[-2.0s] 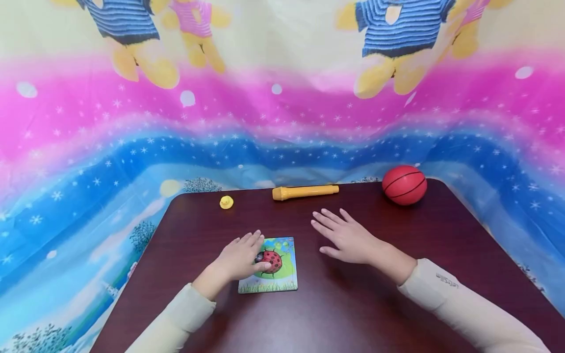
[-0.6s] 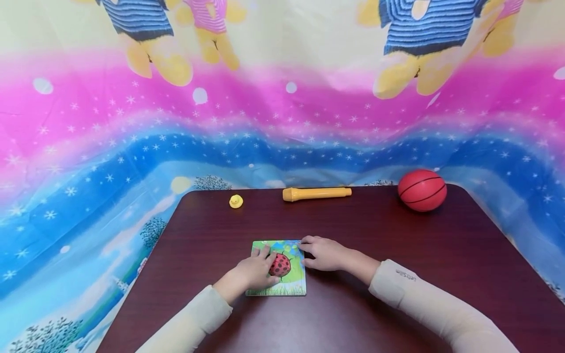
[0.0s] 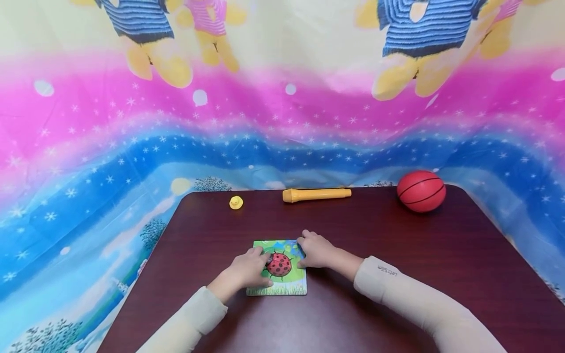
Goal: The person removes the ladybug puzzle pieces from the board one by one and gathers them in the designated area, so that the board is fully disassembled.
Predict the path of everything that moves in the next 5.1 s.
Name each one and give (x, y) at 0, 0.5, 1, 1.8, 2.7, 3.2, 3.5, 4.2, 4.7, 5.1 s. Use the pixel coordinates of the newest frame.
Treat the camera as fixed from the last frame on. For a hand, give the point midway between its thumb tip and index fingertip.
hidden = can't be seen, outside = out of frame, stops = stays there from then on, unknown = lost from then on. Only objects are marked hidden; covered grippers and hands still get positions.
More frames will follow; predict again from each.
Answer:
blue and green corner puzzle piece: (294, 250) (292, 249) (292, 249) (292, 249) (292, 248) (291, 247) (292, 247) (310, 234) (379, 232) (390, 231)
left hand: (275, 270) (278, 270) (279, 271) (279, 270) (279, 270) (280, 270) (284, 275) (285, 276) (277, 266) (271, 266)
right hand: (300, 256) (302, 251) (303, 249) (301, 251) (296, 244) (297, 242) (298, 244) (318, 228) (385, 226) (399, 227)

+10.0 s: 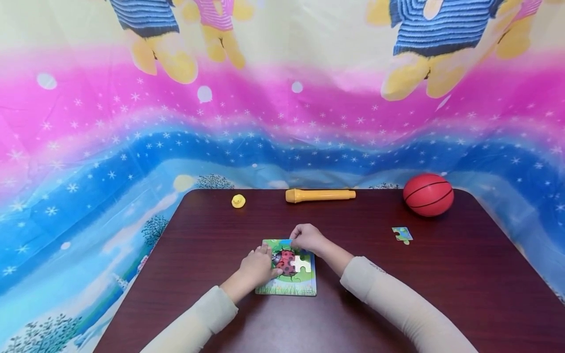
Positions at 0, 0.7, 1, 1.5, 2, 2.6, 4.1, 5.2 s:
blue, green and red edge puzzle piece: (286, 244) (286, 247) (287, 247) (286, 246) (287, 247) (289, 244) hidden (354, 233)

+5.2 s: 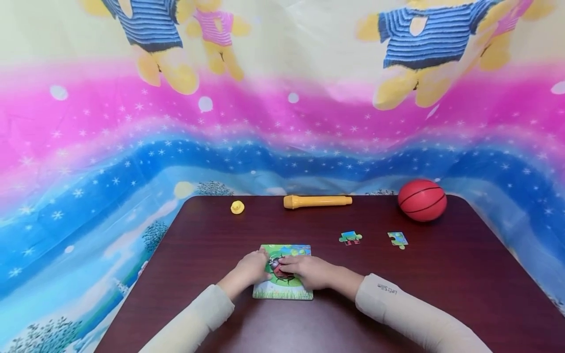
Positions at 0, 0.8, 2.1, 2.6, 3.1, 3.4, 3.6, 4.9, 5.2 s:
green corner puzzle piece: (273, 253) (273, 253) (272, 253) (271, 253) (270, 252) (270, 252) (270, 252) (281, 232) (302, 232)
left hand: (274, 267) (270, 263) (270, 265) (270, 265) (269, 266) (276, 272) (276, 276) stops
right hand: (290, 271) (278, 259) (277, 251) (276, 250) (276, 251) (277, 251) (277, 250) (288, 228) (307, 225)

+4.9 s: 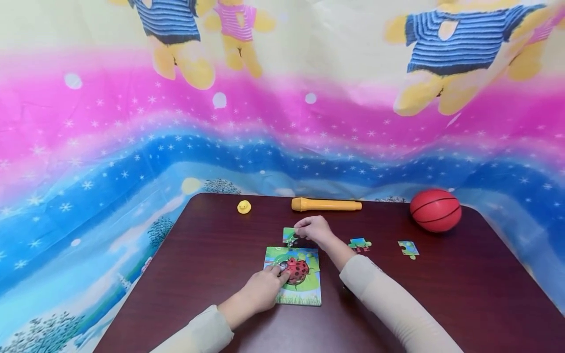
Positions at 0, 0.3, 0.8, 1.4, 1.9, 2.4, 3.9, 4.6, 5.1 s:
green corner puzzle piece: (290, 235) (311, 236) (321, 237) (325, 246) stops
right hand: (298, 231) (317, 229) (329, 231) (327, 237) (293, 295) (298, 291) (311, 266) (315, 264) (314, 258)

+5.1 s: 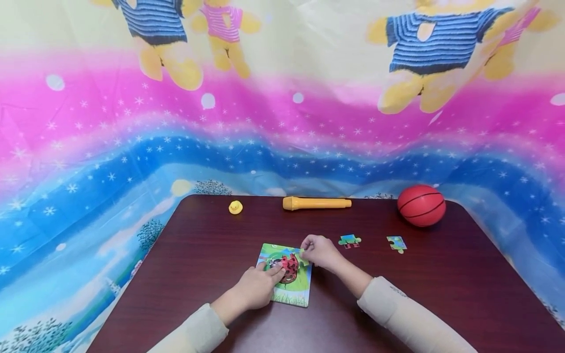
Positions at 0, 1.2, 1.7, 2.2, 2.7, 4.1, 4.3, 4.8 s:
red and green edge puzzle piece: (298, 260) (404, 272) (415, 279) stops
red black-spotted puzzle piece: (286, 264) (286, 264) (286, 264) (286, 264) (286, 264) (286, 266) (295, 260) (345, 257)
right hand: (305, 255) (409, 266) (420, 273) (409, 268) (327, 262) (292, 272) (300, 265) (349, 262)

